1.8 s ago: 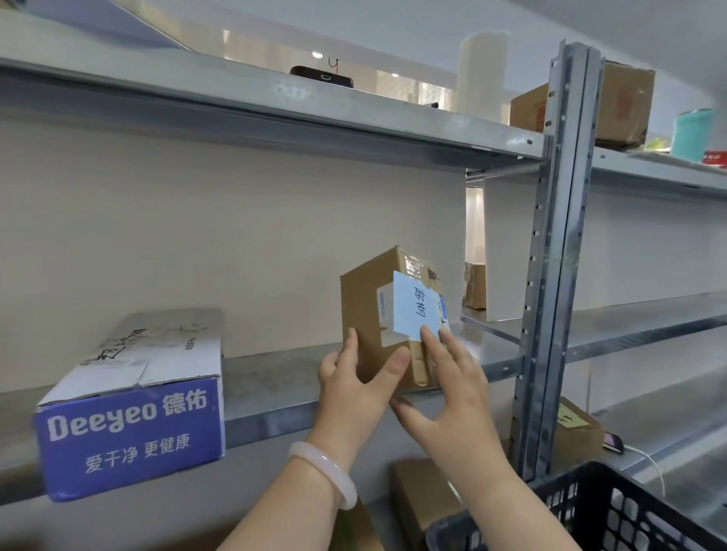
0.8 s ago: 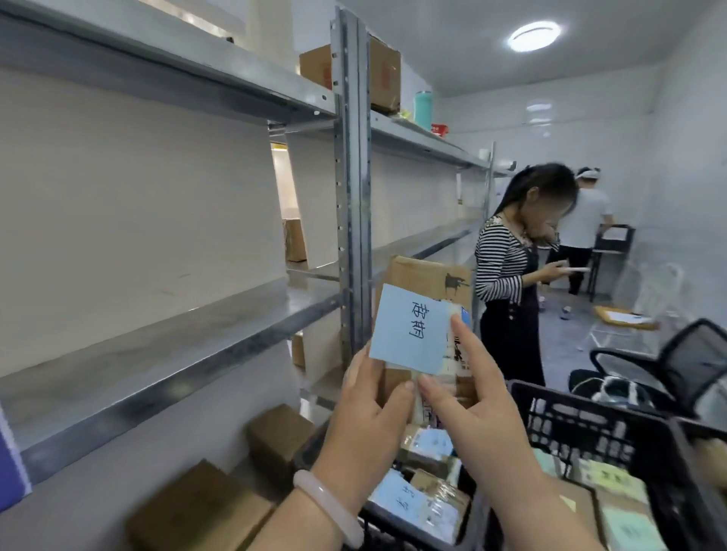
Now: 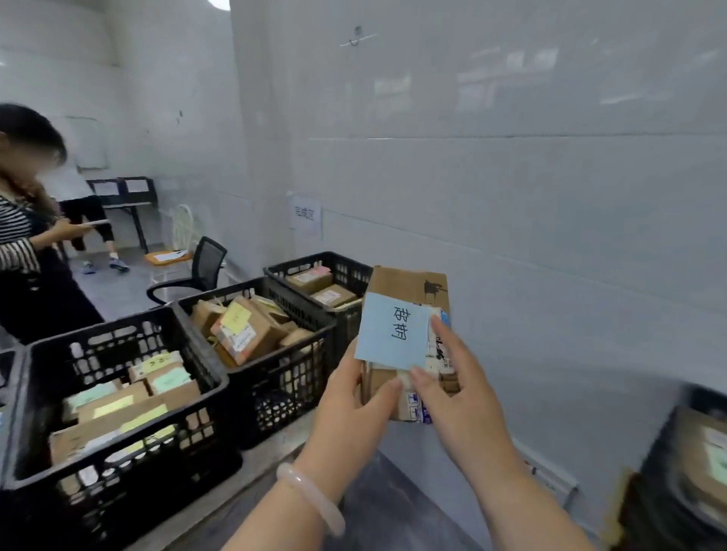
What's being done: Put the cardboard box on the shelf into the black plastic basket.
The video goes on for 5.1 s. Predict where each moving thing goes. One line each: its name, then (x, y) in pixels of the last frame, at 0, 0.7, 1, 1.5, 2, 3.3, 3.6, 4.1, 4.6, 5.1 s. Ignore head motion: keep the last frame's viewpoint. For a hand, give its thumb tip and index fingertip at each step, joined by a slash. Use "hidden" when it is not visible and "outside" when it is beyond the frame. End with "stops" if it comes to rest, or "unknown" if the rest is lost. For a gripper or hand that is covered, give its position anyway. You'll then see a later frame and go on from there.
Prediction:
small cardboard box with blue note and purple-printed tape: (406, 341) outside outside outside outside outside outside outside outside hidden
left hand: (402, 379)/(395, 332) outside outside outside outside outside outside outside outside (397, 515)/(349, 434)
right hand: (411, 366)/(432, 314) outside outside outside outside outside outside outside outside outside/(417, 456)

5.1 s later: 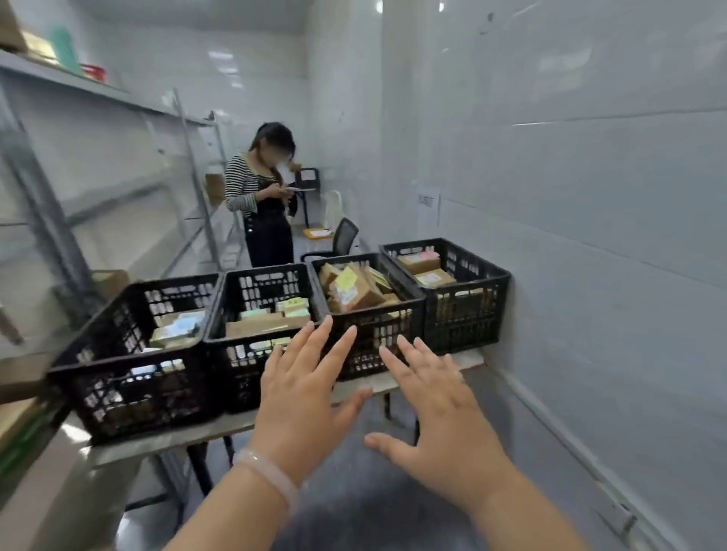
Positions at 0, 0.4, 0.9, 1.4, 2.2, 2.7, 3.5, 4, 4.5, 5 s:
left hand: (369, 388)/(352, 329) (116, 434)/(79, 384) outside unknown
right hand: (364, 437)/(382, 346) (103, 475)/(100, 383) outside unknown

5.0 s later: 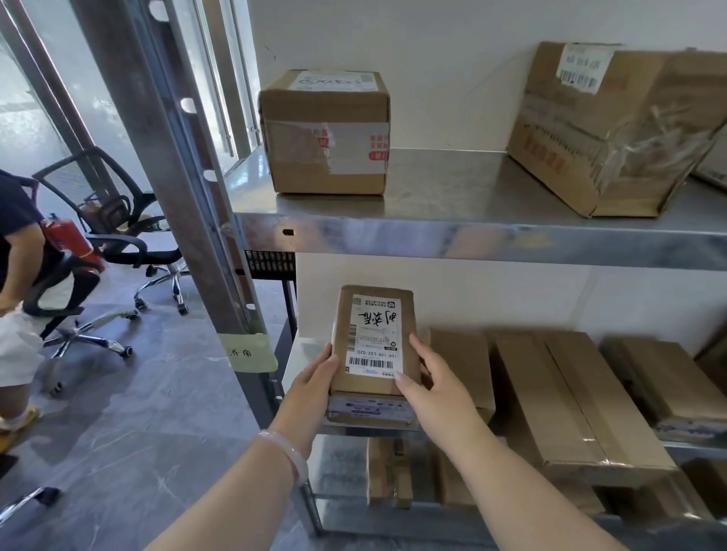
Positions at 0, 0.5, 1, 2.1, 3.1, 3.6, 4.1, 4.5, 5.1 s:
small cardboard box with handwritten white shipping label: (374, 354) (356, 366) (351, 365) (351, 365) (351, 365) (351, 365) (351, 365) (351, 365) hidden
small cardboard box with blue note, barcode label and yellow tape: (462, 369) (462, 369) (462, 369) (471, 361) (454, 332) (468, 331) (478, 327) (513, 339) outside
left hand: (337, 354)/(349, 341) (347, 388)/(337, 353) (433, 368)/(425, 321) (479, 364)/(441, 331) (479, 363)/(406, 314) (449, 344)/(435, 313) (467, 351)/(443, 297) (498, 366)/(478, 308) outside
right hand: (397, 375)/(409, 330) (369, 385)/(380, 349) (459, 345)/(462, 318) (525, 356)/(525, 332) (479, 351)/(465, 327) (479, 360)/(494, 312) (484, 364)/(507, 313) (517, 381)/(550, 325) outside

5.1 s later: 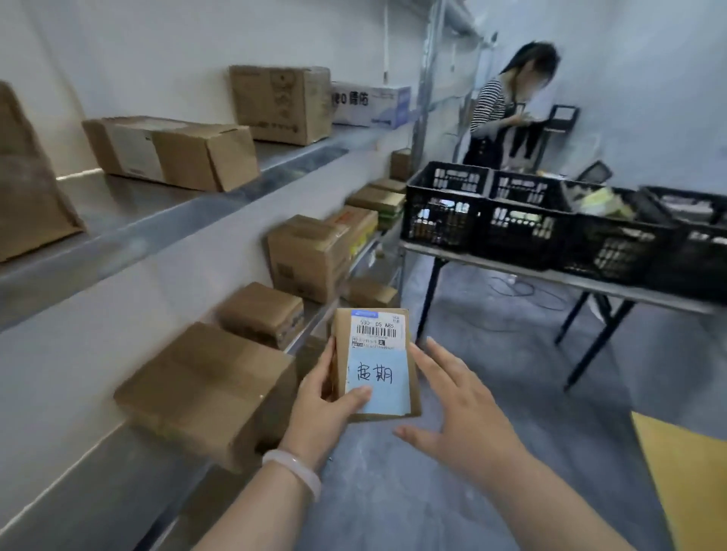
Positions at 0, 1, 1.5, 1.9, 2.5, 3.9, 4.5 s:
small cardboard box with blue note, barcode label and yellow tape: (375, 364) outside outside outside outside hidden hidden
left hand: (366, 393)/(343, 339) outside outside outside outside (441, 239)/(431, 205) (320, 263)/(294, 235)
right hand: (393, 426)/(420, 343) outside outside outside outside (454, 238)/(467, 199) (328, 249)/(314, 210)

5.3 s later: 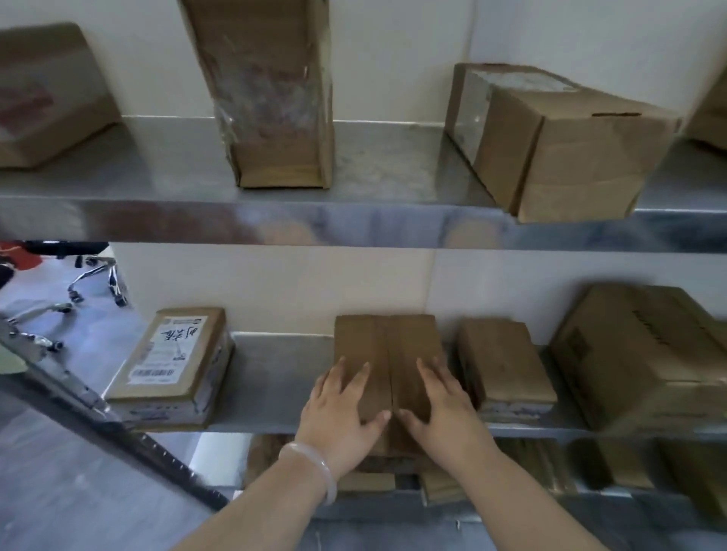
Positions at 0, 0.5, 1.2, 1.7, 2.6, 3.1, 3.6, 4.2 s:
large flat cardboard box with yellow and red tape: (389, 381) (385, 380) (395, 360) (389, 350) (352, 371) (353, 371) (357, 372) (385, 379)
left hand: (388, 406)/(366, 357) (382, 402)/(349, 356) (384, 349)/(350, 332) (380, 336)/(371, 301) (314, 362)/(305, 337) (346, 392)/(311, 341) (390, 370)/(372, 323) (507, 382)/(481, 342)
right hand: (397, 406)/(420, 352) (402, 398)/(419, 364) (427, 329)/(446, 308) (409, 336)/(410, 306) (376, 391)/(401, 340) (367, 404)/(393, 347) (393, 380)/(409, 331) (524, 376)/(549, 345)

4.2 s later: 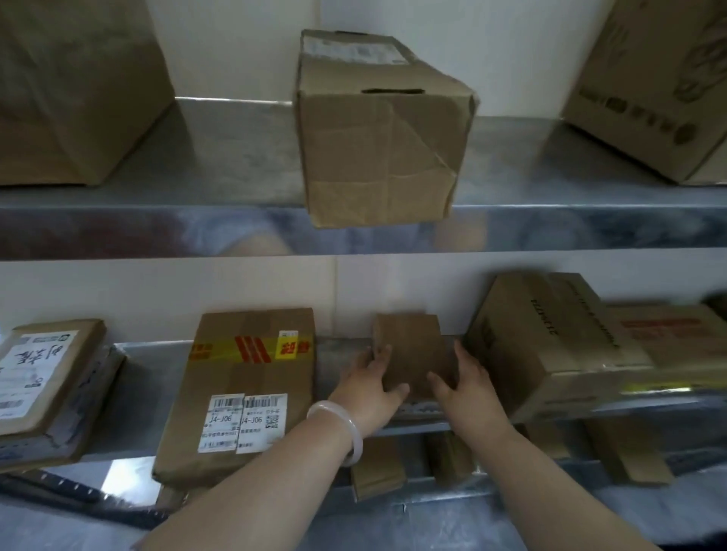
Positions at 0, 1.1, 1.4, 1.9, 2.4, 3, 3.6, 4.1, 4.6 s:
small cardboard box with blue note and black handwriting: (410, 358) (414, 356) (420, 357) (418, 342) (417, 337) (441, 338) (528, 412) outside hidden
left hand: (408, 382)/(388, 340) (431, 375)/(382, 332) (425, 365)/(387, 330) (438, 363)/(401, 335) (423, 359)/(391, 322) (428, 354)/(419, 327) (496, 430)/(489, 392) outside unknown
right hand: (427, 373)/(455, 339) (429, 375)/(425, 341) (446, 366)/(448, 346) (436, 387)/(433, 335) (437, 387)/(426, 343) (451, 376)/(461, 338) (535, 490)/(596, 454) outside unknown

